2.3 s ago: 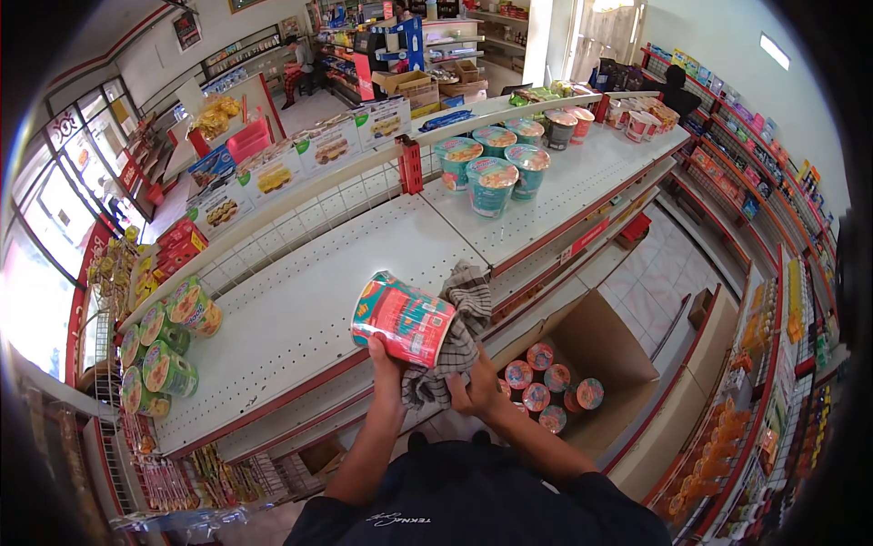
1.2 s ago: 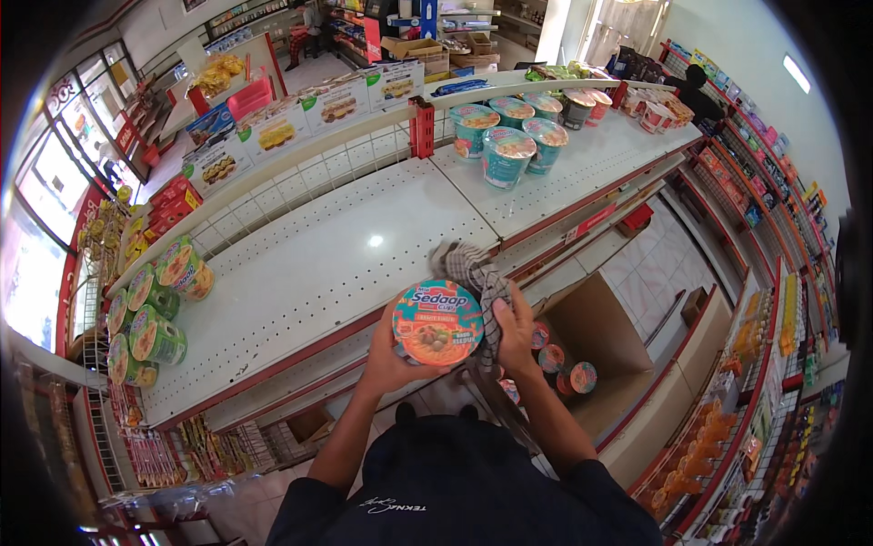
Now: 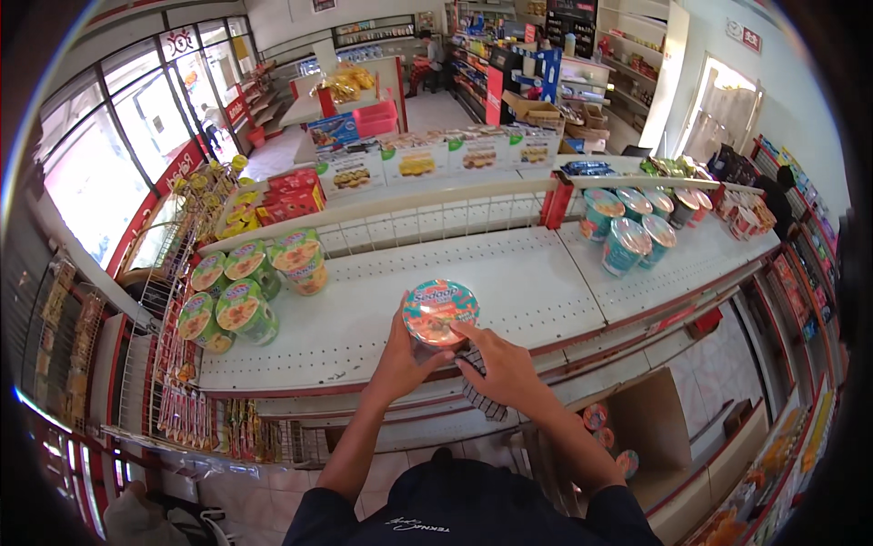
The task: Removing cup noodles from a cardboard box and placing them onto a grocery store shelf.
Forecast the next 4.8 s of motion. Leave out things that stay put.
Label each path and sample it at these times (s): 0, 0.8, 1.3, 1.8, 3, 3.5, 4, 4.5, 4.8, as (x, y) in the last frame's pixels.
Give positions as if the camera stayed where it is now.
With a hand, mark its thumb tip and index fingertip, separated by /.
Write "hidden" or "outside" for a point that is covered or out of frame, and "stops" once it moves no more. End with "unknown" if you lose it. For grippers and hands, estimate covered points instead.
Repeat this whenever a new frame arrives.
teal and coral noodle cup: (441, 317) (406, 239) stops
teal and coral noodle cup: (625, 464) (625, 464) (625, 464) (625, 464) (599, 447) (590, 437) (571, 439) (561, 424) (559, 418)
gray checkered cloth: (480, 382) (439, 302) (479, 354) (529, 465) (575, 474) (610, 474) (625, 414) (578, 414) (573, 402)
left hand: (450, 354)/(407, 296) (419, 359)/(406, 320) (419, 368)/(417, 339) (525, 452)/(537, 435) (568, 452)/(573, 438) (570, 462)/(586, 415) (557, 464)/(566, 413) (554, 454)/(568, 406) (552, 446)/(571, 401)
right hand: (464, 366)/(459, 323) (420, 272)/(424, 238) (470, 343)/(481, 311) (537, 452)/(536, 450) (597, 457)/(591, 465) (622, 452)/(621, 461) (658, 417)/(645, 420) (559, 443)/(579, 412) (556, 437)/(572, 402)

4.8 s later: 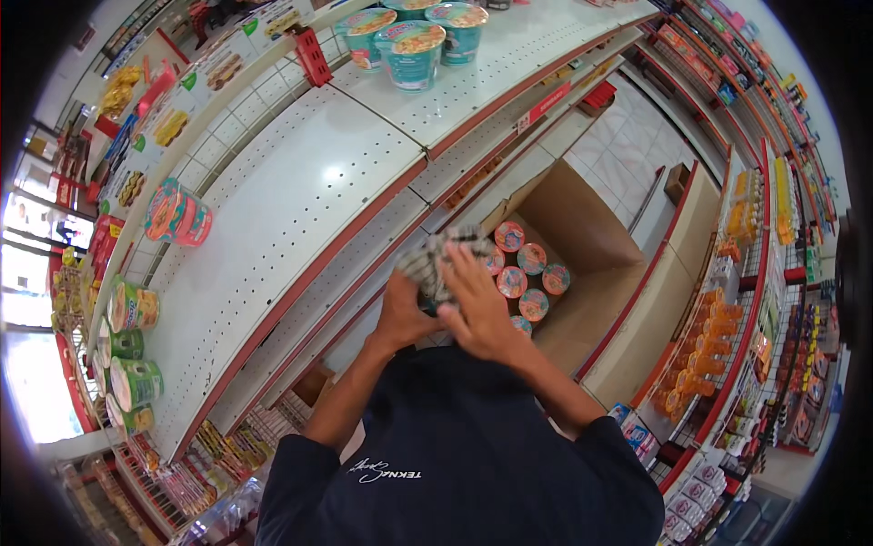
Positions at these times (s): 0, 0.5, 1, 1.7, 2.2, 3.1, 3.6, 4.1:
teal and coral noodle cup: (434, 287) (422, 292) (411, 297) (414, 281) (431, 270) (409, 279) (423, 271) (403, 278)
gray checkered cloth: (439, 262) (412, 297) (397, 289) (427, 270) (402, 284) (409, 268) (407, 283) (414, 287)
left hand: (452, 315)/(443, 258) (437, 321)/(410, 257) (420, 324)/(396, 266) (432, 310)/(407, 248) (435, 314)/(419, 250) (433, 318)/(410, 243) (437, 318)/(415, 252) (420, 323)/(390, 246)
right hand: (442, 311)/(437, 263) (427, 316)/(408, 284) (418, 306)/(398, 282) (428, 299)/(430, 255) (419, 314)/(407, 272) (419, 301)/(401, 272) (435, 310)/(415, 288) (419, 316)/(413, 264)

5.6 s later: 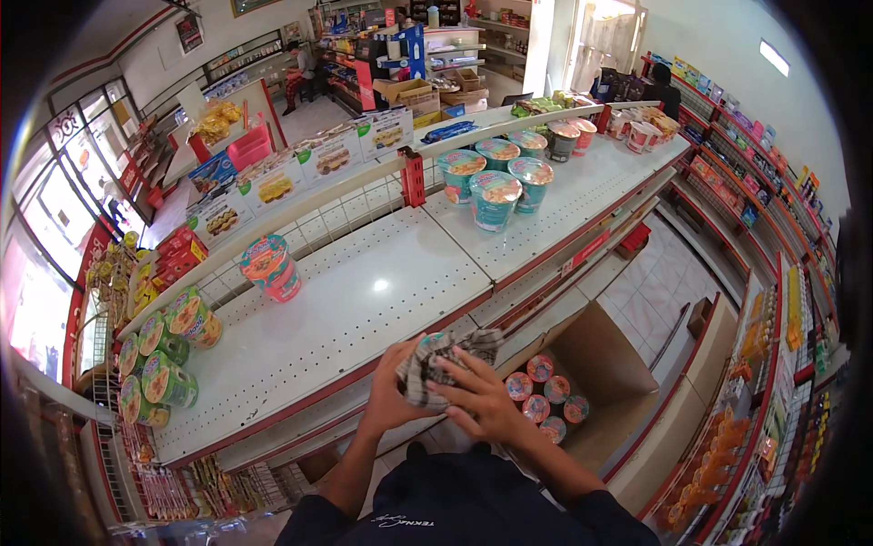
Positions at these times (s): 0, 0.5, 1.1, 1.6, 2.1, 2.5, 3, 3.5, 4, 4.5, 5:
teal and coral noodle cup: (430, 367) (398, 341) (421, 355) (432, 359) (444, 361) (428, 353) (420, 353) (425, 349) (428, 354) (436, 361) (459, 369)
gray checkered cloth: (447, 363) (432, 351) (460, 337) (467, 326) (481, 315) (464, 345) (461, 336) (465, 336) (474, 333) (468, 347) (483, 334)
left hand: (448, 407)/(425, 338) (405, 358)/(384, 337) (404, 359)/(397, 334) (390, 352)/(404, 333) (402, 352)/(414, 332) (423, 355)/(405, 326) (417, 356)/(403, 328) (430, 364)/(409, 331) (434, 367)/(420, 336) (420, 357)/(423, 337) (466, 405)/(445, 346)
right hand: (451, 399)/(436, 374) (429, 391)/(426, 362) (447, 379)/(447, 346) (456, 366)/(455, 344) (480, 350)/(471, 334) (454, 385)/(457, 345) (447, 381)/(447, 348) (441, 390)/(444, 354) (454, 386)/(462, 345) (464, 389)/(466, 357) (491, 372)/(490, 343)

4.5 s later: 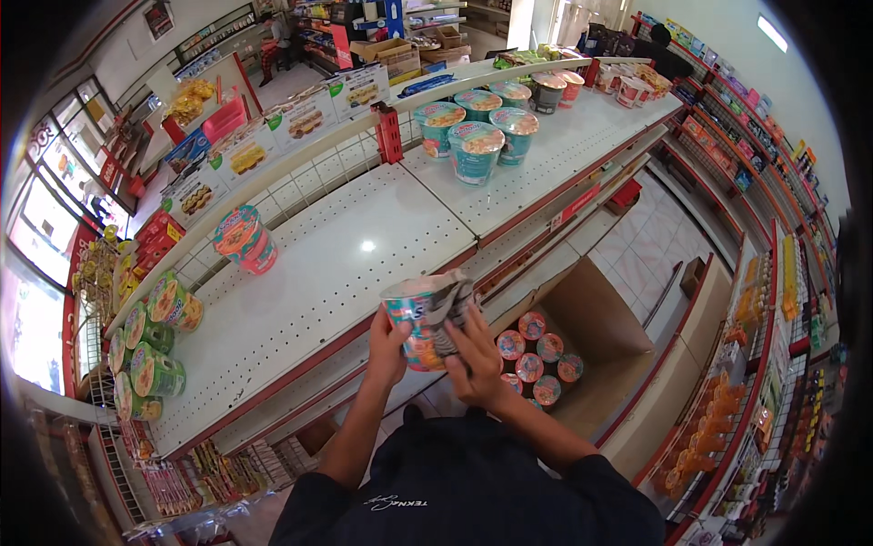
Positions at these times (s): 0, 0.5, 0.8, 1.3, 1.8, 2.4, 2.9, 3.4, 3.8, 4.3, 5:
teal and coral noodle cup: (420, 324) (444, 331) (443, 352) (425, 312) (438, 323) (428, 306) (421, 296) (391, 305) (338, 300) (289, 300) (265, 282)
gray checkered cloth: (452, 308) (467, 294) (464, 305) (471, 296) (475, 285) (467, 288) (472, 321) (444, 340) (401, 331) (335, 323) (296, 312)
left hand: (403, 321)/(406, 300) (454, 369)/(429, 308) (449, 386)/(433, 315) (435, 347)/(421, 308) (428, 327)/(429, 305) (396, 317)/(429, 289) (387, 309)/(419, 286) (379, 325)/(377, 299) (378, 331)/(323, 299) (308, 335)/(261, 296) (280, 325)/(254, 304)
right hand: (450, 353)/(450, 319) (478, 334)/(474, 303) (451, 362)/(437, 329) (461, 355)/(463, 316) (472, 337)/(468, 301) (473, 334)/(474, 304) (452, 343)/(462, 333) (433, 349)/(437, 335) (392, 323)/(383, 276) (334, 335)/(308, 301) (291, 328)/(263, 297)

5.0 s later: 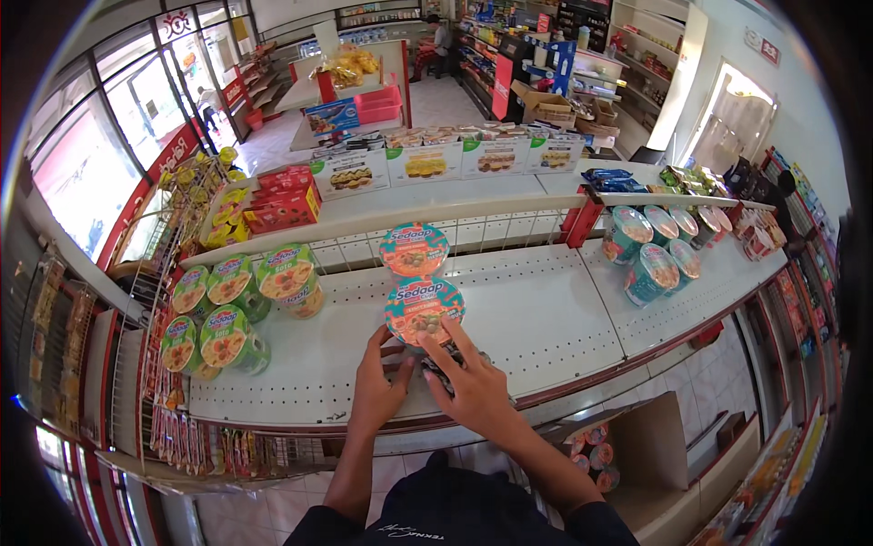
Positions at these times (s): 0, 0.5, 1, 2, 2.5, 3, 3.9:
teal and coral noodle cup: (607, 478) (607, 478) (607, 478) (588, 477) (616, 476) (602, 462) (581, 450)
gray checkered cloth: (450, 366) (516, 414) (591, 490) (556, 490) (585, 491) (584, 504) (594, 442)
left hand: (411, 361)/(387, 325) (416, 411)/(408, 397) (539, 488)/(558, 474) (522, 478)/(538, 481) (525, 489)/(543, 481) (577, 487)/(600, 437) (565, 476)/(578, 420)
right hand: (433, 376)/(424, 338) (515, 423)/(537, 396) (604, 481)/(604, 478) (580, 486)/(573, 492) (605, 487)/(602, 489) (597, 480)/(592, 481) (585, 446)/(600, 419)

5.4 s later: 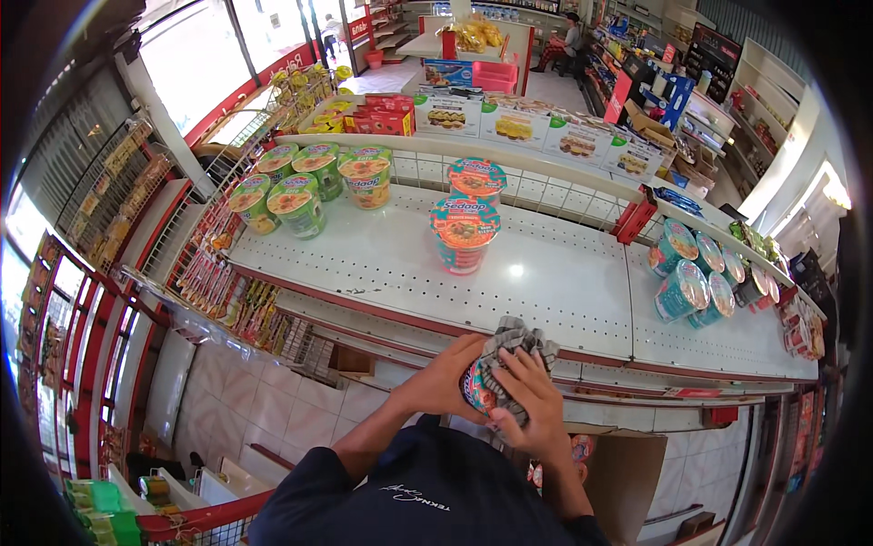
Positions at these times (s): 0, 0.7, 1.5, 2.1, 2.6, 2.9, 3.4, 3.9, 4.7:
teal and coral noodle cup: (484, 384) (486, 396) (472, 374) (460, 374) (453, 358) (461, 369) (452, 376) (443, 355) (440, 364)
gray checkered cloth: (516, 362) (511, 367) (491, 373) (483, 372) (503, 389) (480, 352) (462, 354) (458, 364) (447, 355)
left hand: (485, 419)/(500, 342) (486, 429)/(506, 355) (471, 399)/(486, 332) (464, 409)/(470, 337) (451, 405)/(449, 324) (465, 404)/(466, 330) (458, 411)/(462, 339) (446, 392)/(447, 316) (444, 397)/(432, 321)
right hand: (491, 412)/(494, 373) (496, 371)/(511, 355) (467, 403)/(473, 363) (457, 408)/(468, 360) (493, 406)/(501, 364) (456, 388)/(479, 340) (448, 379)/(453, 340) (454, 414)/(465, 366) (444, 372)/(453, 321)

